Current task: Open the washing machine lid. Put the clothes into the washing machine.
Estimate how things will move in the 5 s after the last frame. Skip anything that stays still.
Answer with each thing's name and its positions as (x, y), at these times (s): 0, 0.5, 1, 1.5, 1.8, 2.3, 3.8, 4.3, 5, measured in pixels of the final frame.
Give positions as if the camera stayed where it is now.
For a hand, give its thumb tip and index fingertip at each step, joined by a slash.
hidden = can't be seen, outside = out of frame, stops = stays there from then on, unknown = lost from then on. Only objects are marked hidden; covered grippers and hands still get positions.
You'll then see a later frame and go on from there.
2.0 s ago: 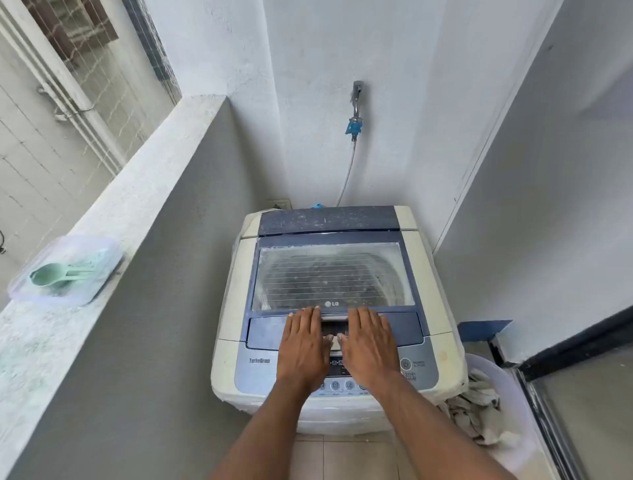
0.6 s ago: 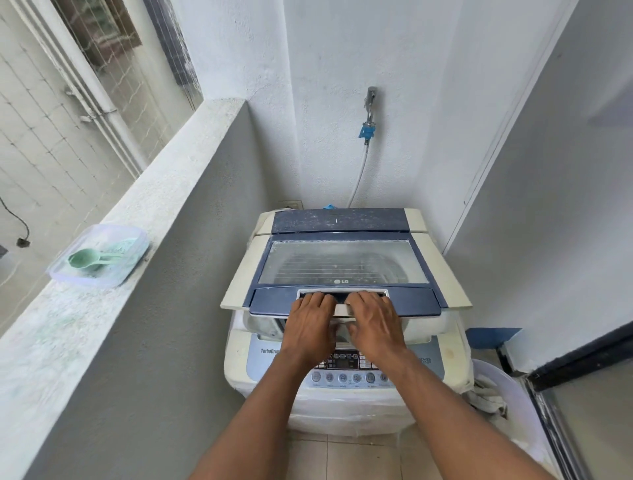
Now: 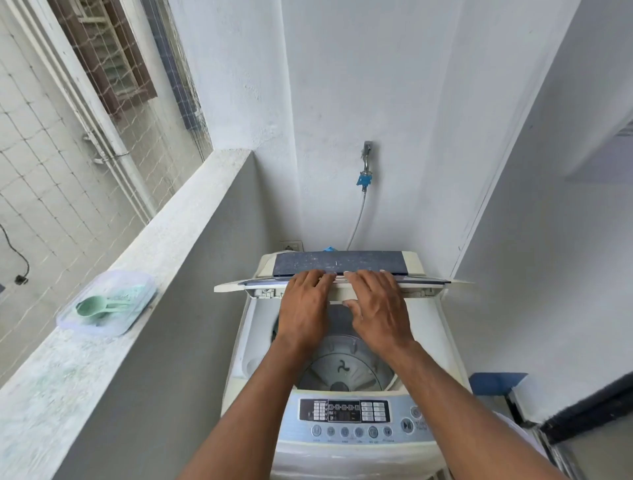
washing machine lid with clear window: (341, 282) (336, 254) (336, 242) (338, 237) (338, 235) (339, 235) (333, 233) stops
light grey cloth: (501, 466) (501, 466) (501, 466) (501, 466) (501, 466) (501, 466) (501, 466) (501, 466) (499, 454)
left hand: (323, 309)/(330, 279) (312, 249)/(319, 215) (317, 209)/(318, 180) (320, 191)/(318, 164) (320, 191)/(319, 165) (325, 193)/(320, 167) (541, 360)/(532, 321) (558, 396)/(536, 361) (486, 454)/(472, 434)
right hand: (348, 307)/(350, 278) (346, 246)/(348, 215) (343, 206)/(345, 179) (343, 187)/(346, 162) (343, 185)/(345, 162) (344, 189)/(351, 163) (558, 362)/(585, 344) (577, 404)/(585, 386) (497, 464)/(496, 446)

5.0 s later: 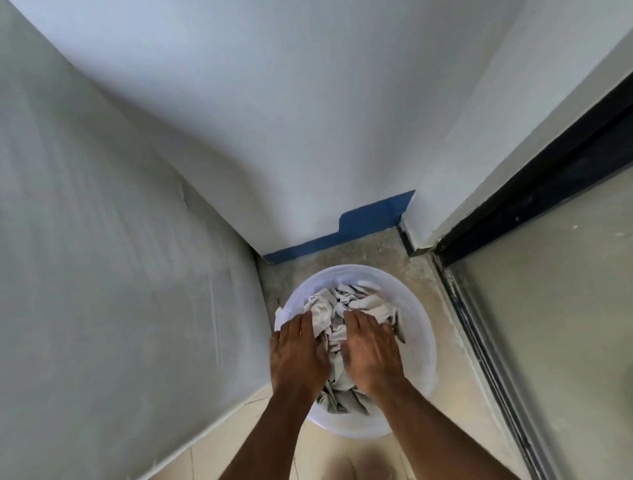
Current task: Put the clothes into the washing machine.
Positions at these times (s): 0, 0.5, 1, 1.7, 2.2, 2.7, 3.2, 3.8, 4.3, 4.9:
light grey cloth: (341, 341) (351, 343) (354, 335) outside hidden hidden hidden hidden hidden hidden
left hand: (323, 348)/(310, 320) (307, 345)/(299, 325) (299, 357)/(307, 344) (220, 475)/(176, 382) unknown
right hand: (345, 351)/(346, 323) (311, 345)/(312, 341) (309, 344)/(313, 321) (247, 353)/(199, 294) unknown

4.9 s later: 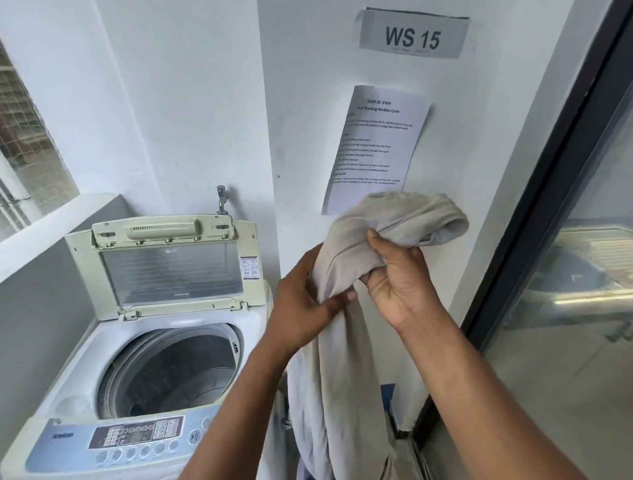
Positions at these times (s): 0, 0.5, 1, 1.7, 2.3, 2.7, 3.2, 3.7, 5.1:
light grey cloth: (338, 327) (333, 335) (353, 299) (342, 307) (345, 312) (363, 301) (357, 306) (352, 305) (347, 301)
left hand: (349, 291)/(334, 248) (319, 266)/(340, 229) (383, 219)/(359, 149) (317, 245)/(327, 199) (365, 214)/(369, 174) (368, 295)/(335, 232) (332, 259)/(340, 209) (381, 226)/(401, 176) (333, 238)/(309, 192)
right hand: (363, 238)/(365, 222) (354, 289)/(423, 233) (359, 228)/(368, 228) (379, 236)/(379, 252) (331, 275)/(365, 252) (390, 232)/(398, 228) (399, 240)/(418, 260) (345, 267)/(394, 235) (386, 283)/(417, 273)

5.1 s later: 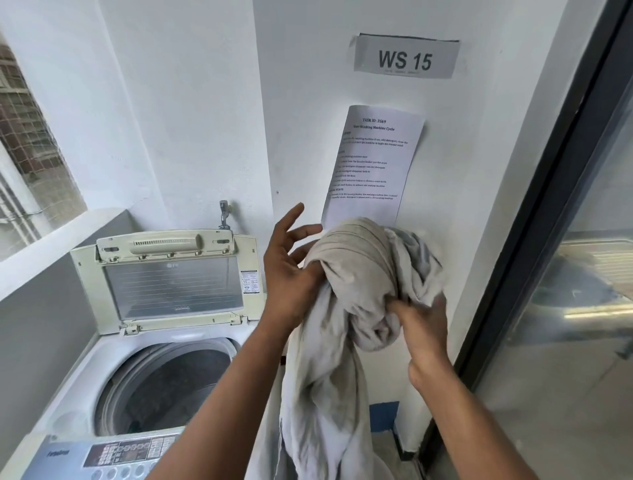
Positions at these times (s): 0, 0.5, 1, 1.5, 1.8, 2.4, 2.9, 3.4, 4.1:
light grey cloth: (341, 317) (359, 313) (353, 308) (347, 305) (350, 306) (338, 293) (336, 319) (331, 301) (334, 319)
left hand: (326, 254)/(302, 209) (384, 246)/(376, 192) (358, 298)/(331, 260) (331, 279)/(323, 277) (334, 276)/(312, 261) (355, 256)/(325, 221) (343, 290)/(323, 260) (287, 307)/(315, 316) (326, 300)/(291, 265)
right hand: (381, 299)/(413, 288) (332, 307)/(352, 302) (374, 277)/(389, 280) (371, 283)/(355, 299) (373, 290)/(382, 321) (305, 324)/(384, 248) (384, 284)/(389, 282) (382, 288)/(395, 278) (362, 333)/(409, 296)

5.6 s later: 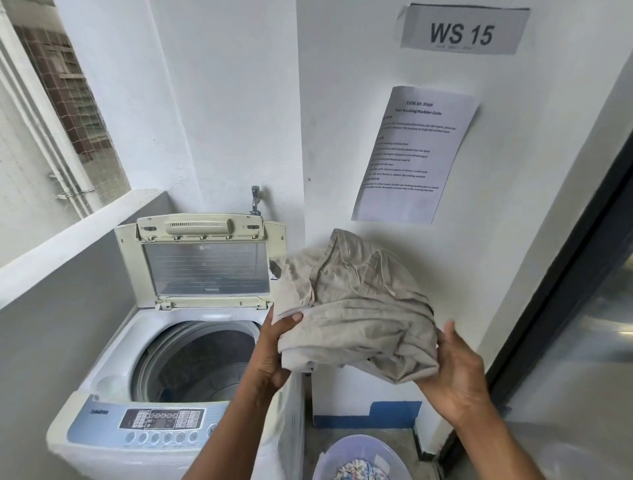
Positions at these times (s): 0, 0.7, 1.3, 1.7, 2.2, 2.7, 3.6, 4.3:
light grey cloth: (356, 312) (229, 325) (178, 349) (196, 364) (209, 385) (212, 393) (219, 392) (219, 392)
left hand: (307, 320)/(304, 303) (188, 319)/(189, 308) (147, 326)/(151, 319) (173, 336)/(185, 340) (195, 358)/(196, 369) (204, 382)/(198, 380) (173, 345)/(166, 320) (259, 351)/(264, 319)
right hand: (438, 319)/(408, 315) (260, 321)/(276, 312) (187, 332)/(229, 330) (212, 334)/(236, 353) (228, 377)/(239, 376) (226, 387)/(232, 377) (180, 343)/(203, 317) (277, 353)/(307, 333)

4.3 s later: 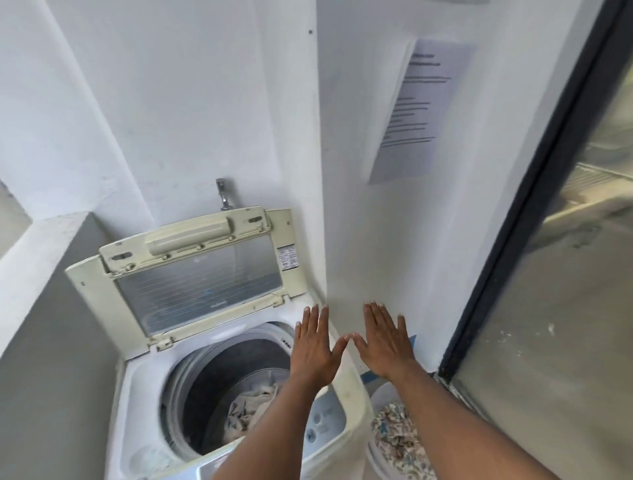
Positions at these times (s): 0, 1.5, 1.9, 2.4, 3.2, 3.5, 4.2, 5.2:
floral patterned cloth: (401, 440) (401, 440) (410, 434) (417, 411) (482, 379) (513, 373) (544, 287) (524, 233)
left hand: (347, 332)/(323, 304) (425, 417)/(403, 413) (416, 463)/(403, 451) (413, 435)/(414, 432) (450, 348)/(447, 350) (490, 319)/(460, 305) (476, 224)/(480, 245) (501, 30)/(491, 74)
right hand: (354, 330)/(368, 302) (437, 443)/(431, 419) (426, 465)/(421, 444) (438, 428)/(425, 420) (472, 330)/(461, 326) (484, 286)/(469, 282) (557, 167)/(552, 150) (508, 236)/(504, 249)

